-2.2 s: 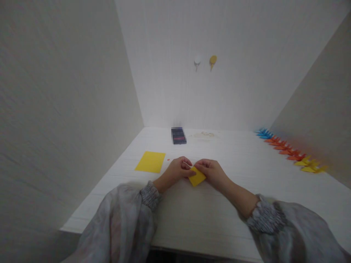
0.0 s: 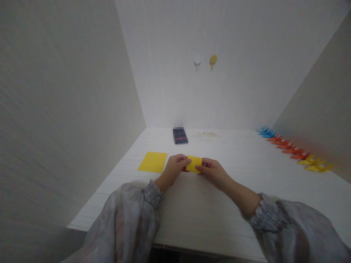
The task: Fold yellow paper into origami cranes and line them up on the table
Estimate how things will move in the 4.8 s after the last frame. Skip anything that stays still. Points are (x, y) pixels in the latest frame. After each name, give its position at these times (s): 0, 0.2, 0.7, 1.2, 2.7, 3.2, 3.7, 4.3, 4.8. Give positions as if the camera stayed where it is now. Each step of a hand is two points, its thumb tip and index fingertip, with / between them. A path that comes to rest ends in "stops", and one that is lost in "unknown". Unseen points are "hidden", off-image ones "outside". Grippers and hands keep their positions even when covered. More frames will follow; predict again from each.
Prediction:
folded yellow origami paper: (194, 164) (195, 166) (196, 166) (196, 166) (197, 167) (199, 169) (198, 170) (199, 170) (196, 163)
right hand: (196, 167)/(196, 166) (196, 167)/(196, 167) (197, 168)/(195, 167) (197, 168)/(199, 160) (197, 169)/(196, 162) (196, 168)/(196, 158) (195, 170)/(194, 159) (195, 169)/(195, 160) (199, 165)/(201, 155)

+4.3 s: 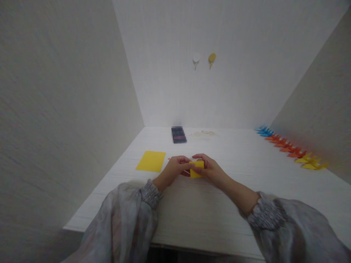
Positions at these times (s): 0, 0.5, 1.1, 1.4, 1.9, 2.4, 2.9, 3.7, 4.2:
folded yellow origami paper: (197, 169) (194, 162) stops
left hand: (195, 163)/(193, 165) (192, 160)/(189, 160) (191, 159)/(191, 160) (189, 156)/(192, 159) (189, 156)/(194, 158) (191, 158)/(194, 158) (191, 158)/(195, 158) (190, 157)/(195, 159) (190, 157)/(194, 161)
right hand: (193, 168)/(193, 159) (198, 164)/(200, 154) (197, 164)/(194, 158) (198, 162)/(194, 157) (200, 161)/(198, 157) (197, 165)/(195, 159) (198, 163)/(194, 154) (198, 164)/(193, 160) (199, 165)/(194, 162)

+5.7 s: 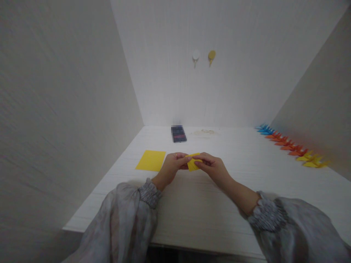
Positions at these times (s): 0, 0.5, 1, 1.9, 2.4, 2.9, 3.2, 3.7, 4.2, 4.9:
right hand: (196, 162)/(192, 158) (197, 163)/(198, 145) (198, 158)/(195, 161) (197, 158)/(198, 164) (198, 158)/(195, 164) (197, 158)/(197, 165) stops

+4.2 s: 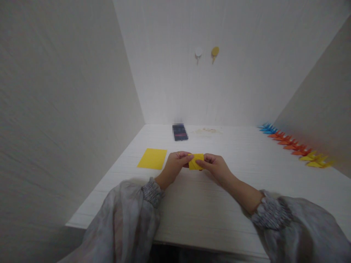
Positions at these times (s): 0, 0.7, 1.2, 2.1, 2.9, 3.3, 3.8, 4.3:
left hand: (194, 156)/(196, 157) (191, 152)/(193, 157) (195, 157)/(194, 158) (193, 155)/(193, 157) (198, 162)/(196, 163) (197, 162)/(196, 163) stops

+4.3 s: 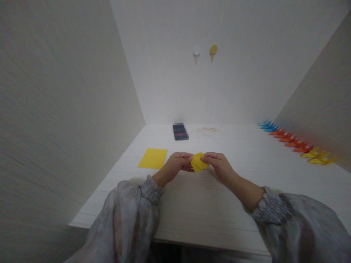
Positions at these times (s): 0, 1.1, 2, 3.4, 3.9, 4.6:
left hand: (195, 158)/(199, 158) (197, 159)/(191, 163) (198, 160)/(193, 162) (201, 167)/(201, 160) (200, 167)/(200, 161) (201, 169)/(202, 159)
right hand: (201, 158)/(200, 161) (198, 158)/(198, 153) (200, 156)/(202, 158) (201, 154)/(204, 156) stops

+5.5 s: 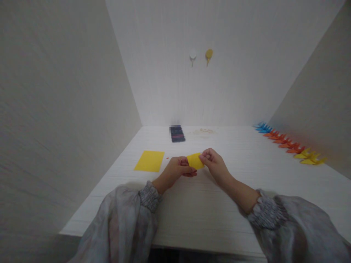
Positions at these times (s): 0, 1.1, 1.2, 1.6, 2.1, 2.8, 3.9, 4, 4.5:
folded yellow origami paper: (195, 161) (193, 160) (193, 160) (193, 160) (197, 164) (194, 168) (192, 175) stops
left hand: (198, 171)/(197, 165) (196, 170)/(191, 160) (196, 170)/(191, 160) (196, 170)/(192, 162) (199, 176)/(199, 167) (194, 164)/(191, 163) (187, 170)/(189, 169) stops
right hand: (200, 155)/(203, 157) (197, 158)/(197, 165) (197, 158)/(197, 165) (197, 157)/(194, 161) (196, 159)/(195, 163) (192, 166)/(193, 168) (197, 170)/(193, 171) stops

